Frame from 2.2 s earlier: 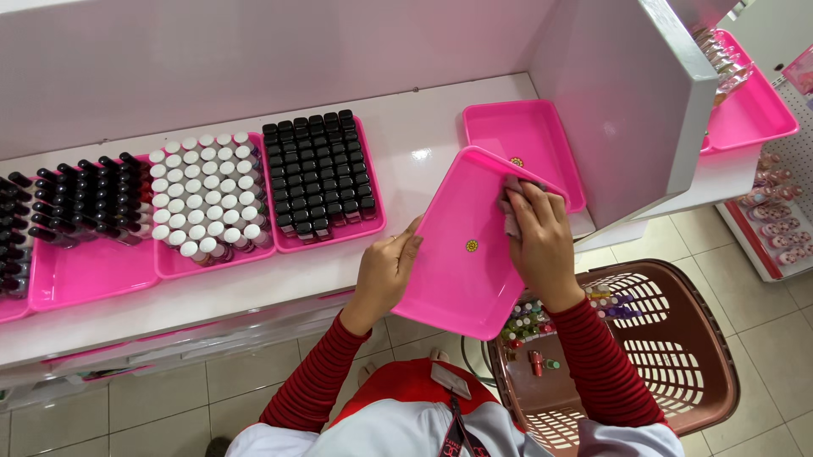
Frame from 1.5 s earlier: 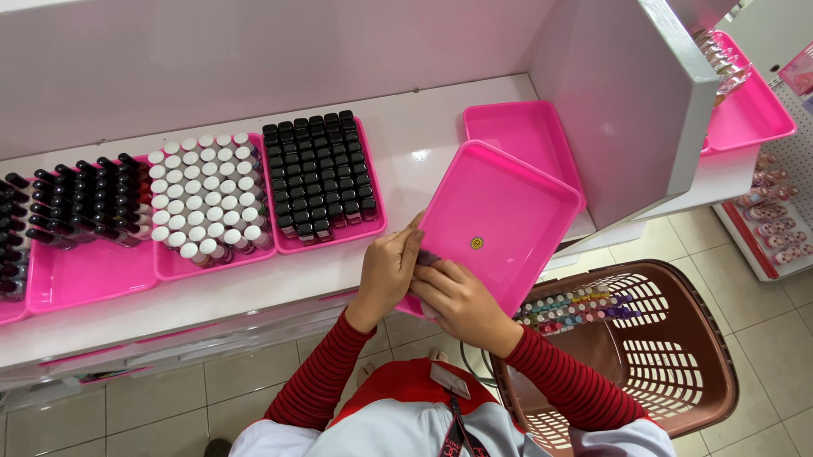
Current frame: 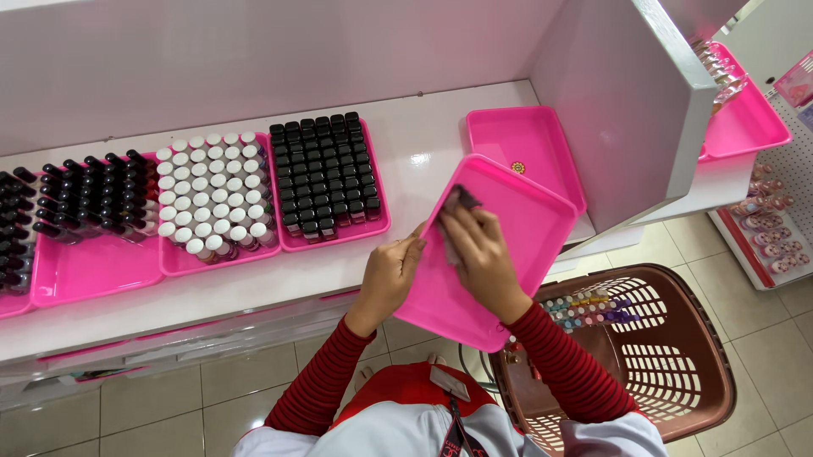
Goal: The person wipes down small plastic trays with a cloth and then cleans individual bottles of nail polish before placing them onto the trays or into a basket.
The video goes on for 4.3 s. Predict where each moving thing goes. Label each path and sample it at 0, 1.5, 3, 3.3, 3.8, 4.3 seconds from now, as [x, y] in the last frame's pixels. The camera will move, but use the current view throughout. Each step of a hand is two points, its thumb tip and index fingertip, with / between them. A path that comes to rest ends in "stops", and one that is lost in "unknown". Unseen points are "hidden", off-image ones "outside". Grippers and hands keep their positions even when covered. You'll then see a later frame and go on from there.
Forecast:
pink plastic tray: [485, 251] [459, 224] [474, 247] [483, 249] [460, 231] [453, 251]
grey-mauve cloth: [457, 213] [444, 285] [517, 202] [439, 234] [493, 300] [553, 237]
left hand: [424, 244]/[434, 238] [392, 226]/[405, 225] [419, 247]/[426, 256] [418, 244]/[428, 254] [393, 236]/[403, 264] [394, 259]/[401, 249]
right hand: [452, 240]/[443, 217] [458, 308]/[444, 306] [507, 222]/[510, 199] [435, 271]/[429, 247] [498, 313]/[494, 314] [538, 228]/[547, 207]

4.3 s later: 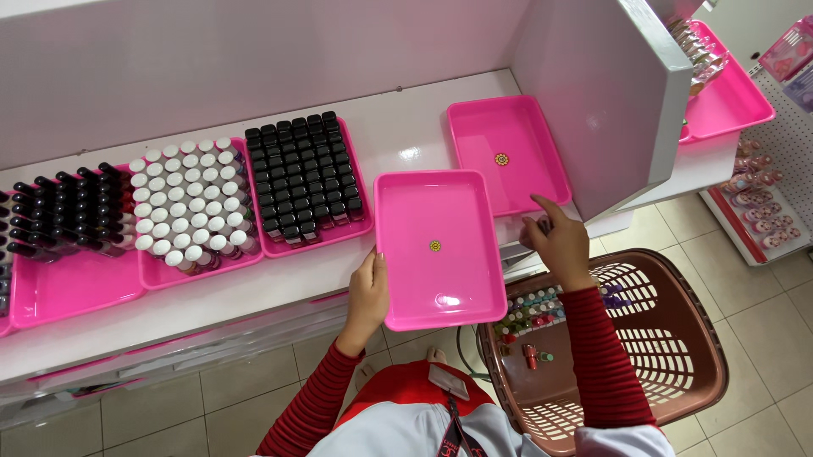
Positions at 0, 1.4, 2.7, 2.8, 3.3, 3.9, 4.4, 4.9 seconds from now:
pink plastic tray: [438, 249] [430, 243] [430, 235] stops
grey-mauve cloth: [539, 228] [509, 284] [511, 267] [511, 269] [509, 268] [606, 298] [618, 330] [563, 340]
left hand: [380, 260]/[388, 250] [374, 248]/[380, 249] [378, 248]/[377, 242] [379, 246]/[378, 240] [381, 246]/[378, 239] [397, 282]/[400, 275] [502, 338]/[497, 339] [517, 323]/[519, 327]
right hand: [524, 221]/[532, 199] [492, 279]/[490, 260] [492, 265]/[489, 239] [493, 265]/[490, 240] [490, 259]/[487, 234] [580, 285]/[573, 274] [594, 327]/[589, 314] [554, 345]/[554, 343]

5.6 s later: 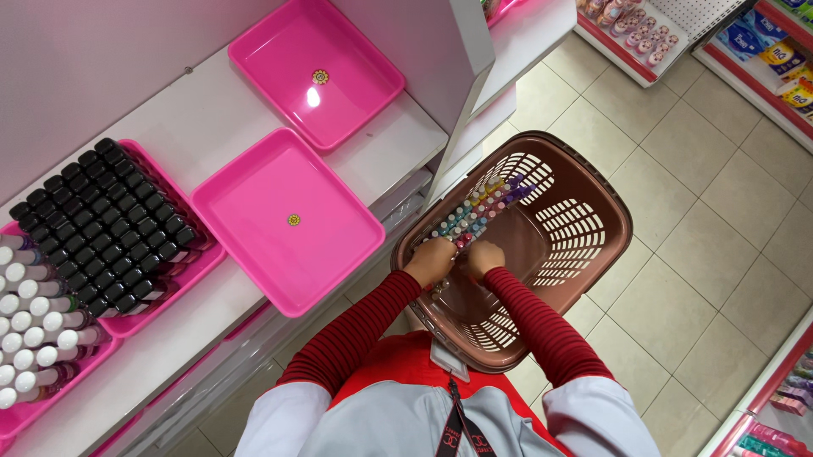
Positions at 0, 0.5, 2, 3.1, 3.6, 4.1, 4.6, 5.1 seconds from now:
grey-mauve cloth: [487, 257] [484, 270] [312, 302] [301, 279] [414, 203] [489, 207] [507, 231] [499, 243]
coral nail polish bottle: [465, 263] [461, 244] [324, 310] [290, 281] [275, 162] [276, 146] [278, 140] [278, 138]
left hand: [452, 260]/[446, 263] [454, 237]/[473, 251] [332, 299]/[337, 284] [315, 283]/[297, 265] [287, 176]/[271, 160] [288, 159]/[271, 145] [294, 155]/[270, 140] [406, 229]/[397, 221]
right hand: [464, 267]/[473, 264] [475, 260]/[467, 242] [299, 313]/[296, 307] [289, 271]/[280, 274] [404, 204]/[413, 205] [477, 205]/[486, 197] [477, 227]/[478, 218] [487, 252]/[480, 243]

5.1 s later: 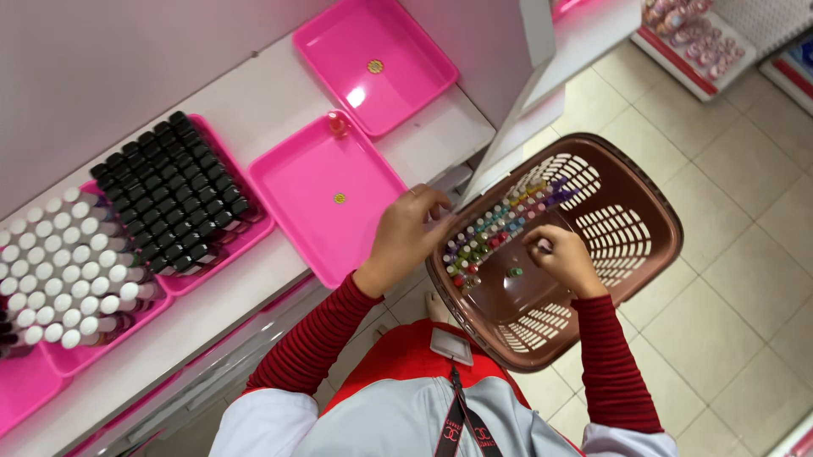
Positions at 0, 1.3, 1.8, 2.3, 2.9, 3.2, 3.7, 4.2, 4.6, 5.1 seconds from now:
grey-mauve cloth: [544, 245] [502, 267] [532, 244] [451, 216] [355, 206] [328, 247] [326, 241] [329, 237] [340, 263] [373, 232]
red nail polish bottle: hidden hidden [501, 235] [419, 203] [334, 230] [319, 254] [311, 242] [328, 259] [313, 234] [312, 189]
left hand: [455, 220]/[447, 211] [483, 262]/[484, 267] [497, 229]/[491, 223] [426, 225]/[409, 191] [332, 243]/[344, 225] [328, 250]/[343, 240] [326, 246]/[315, 248] [337, 254]/[348, 248] [314, 247]/[303, 228] [324, 199]/[307, 183]
right hand: [530, 253]/[523, 243] [501, 272]/[498, 274] [513, 261]/[509, 233] [419, 225]/[420, 204] [380, 176]/[351, 158] [329, 236]/[309, 218] [322, 233]/[315, 215] [327, 217]/[313, 225] [329, 238]/[314, 217] [369, 221]/[362, 211]

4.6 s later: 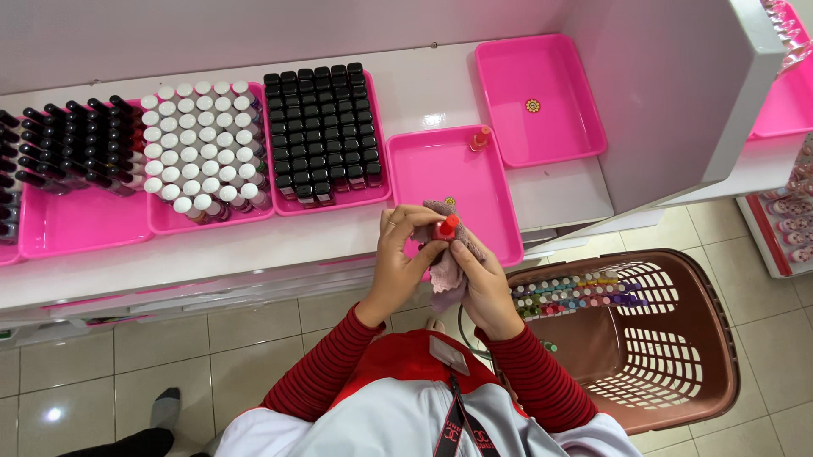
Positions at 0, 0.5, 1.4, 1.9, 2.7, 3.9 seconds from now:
grey-mauve cloth: [448, 264] [479, 250] [549, 256] [547, 261] [611, 338] [569, 352]
red nail polish bottle: [446, 228] [453, 188] [482, 151] stops
left hand: [449, 242]/[445, 220] [459, 202]/[451, 182] [481, 166]/[475, 150] [480, 166]/[471, 152] [539, 329]/[541, 322] [502, 331]/[496, 329]
right hand: [455, 239]/[444, 213] [483, 240]/[478, 228] [554, 248]/[549, 239] [554, 255]/[550, 244] [598, 339]/[590, 322] [553, 346]/[551, 347]

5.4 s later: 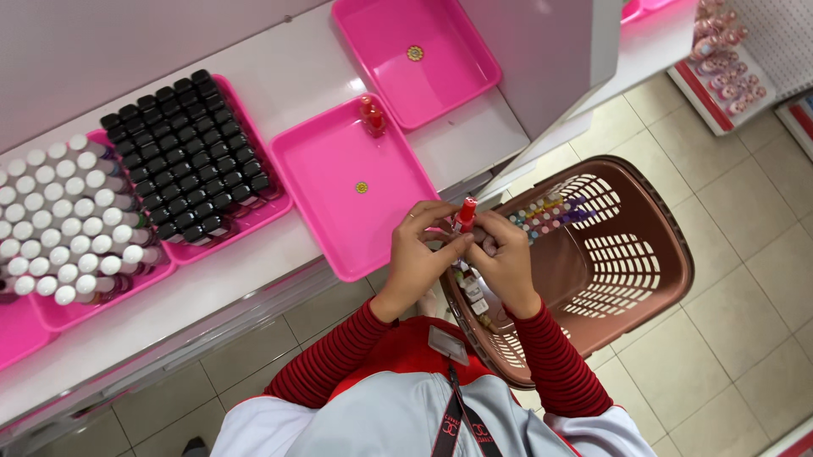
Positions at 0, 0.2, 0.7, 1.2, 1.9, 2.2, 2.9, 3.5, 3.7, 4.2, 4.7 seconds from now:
grey-mauve cloth: [484, 239] [445, 219] [353, 227] [355, 226] [359, 234] [359, 228] [373, 252] [377, 250] [382, 243] [419, 204] [465, 200]
red nail polish bottle: [465, 216] [411, 200] [354, 231] [345, 243] [354, 256] [355, 246] [348, 224] [353, 223] [351, 222] [350, 181] [379, 145]
left hand: [472, 238]/[460, 206] [418, 218]/[411, 193] [359, 238]/[372, 219] [359, 243]/[361, 228] [354, 245]/[369, 240] [363, 245]/[371, 232] [349, 241]/[342, 220] [352, 240]/[343, 220] [353, 240]/[341, 221] [364, 195]/[346, 173] [385, 163]/[374, 142]
right hand: [459, 231]/[458, 222] [425, 233]/[428, 196] [359, 229]/[350, 167] [345, 226]/[336, 198] [350, 227]/[335, 199] [352, 214]/[338, 207] [368, 230]/[356, 228] [373, 224]/[364, 229] [374, 224]/[368, 228] [420, 192]/[420, 199] [471, 183]/[469, 192]

